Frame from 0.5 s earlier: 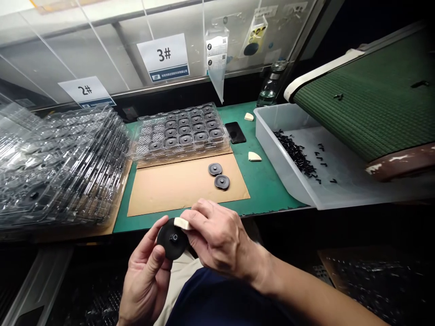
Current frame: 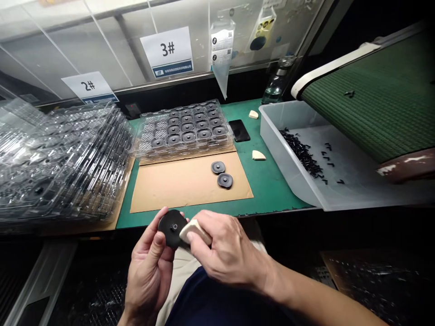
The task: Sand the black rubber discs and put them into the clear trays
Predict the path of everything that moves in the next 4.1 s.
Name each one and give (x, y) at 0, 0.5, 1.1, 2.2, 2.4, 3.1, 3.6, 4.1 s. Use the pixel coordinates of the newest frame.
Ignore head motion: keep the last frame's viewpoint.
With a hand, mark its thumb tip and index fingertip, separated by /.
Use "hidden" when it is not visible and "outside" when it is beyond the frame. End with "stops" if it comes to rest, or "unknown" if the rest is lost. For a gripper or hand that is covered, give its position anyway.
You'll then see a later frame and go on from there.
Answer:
black rubber disc: (173, 228) (168, 226) (165, 226) (176, 239) (178, 252) (166, 231) (171, 233) (176, 238)
cream sanding sponge wedge: (194, 232) (191, 231) (186, 228) (183, 227) (179, 240) (183, 238) (189, 223) (193, 224)
left hand: (161, 229)/(164, 211) (159, 232)/(158, 210) (159, 234)/(156, 211) (166, 229)/(176, 217) (171, 231)/(185, 233) (170, 244)/(153, 218) (165, 243)/(160, 216) (162, 234)/(170, 217)
right hand: (194, 231)/(202, 240) (191, 229)/(200, 239) (183, 228)/(197, 237) (188, 229)/(184, 228) (189, 239)/(179, 237) (182, 240)/(196, 246) (189, 231)/(202, 240) (194, 236)/(201, 244)

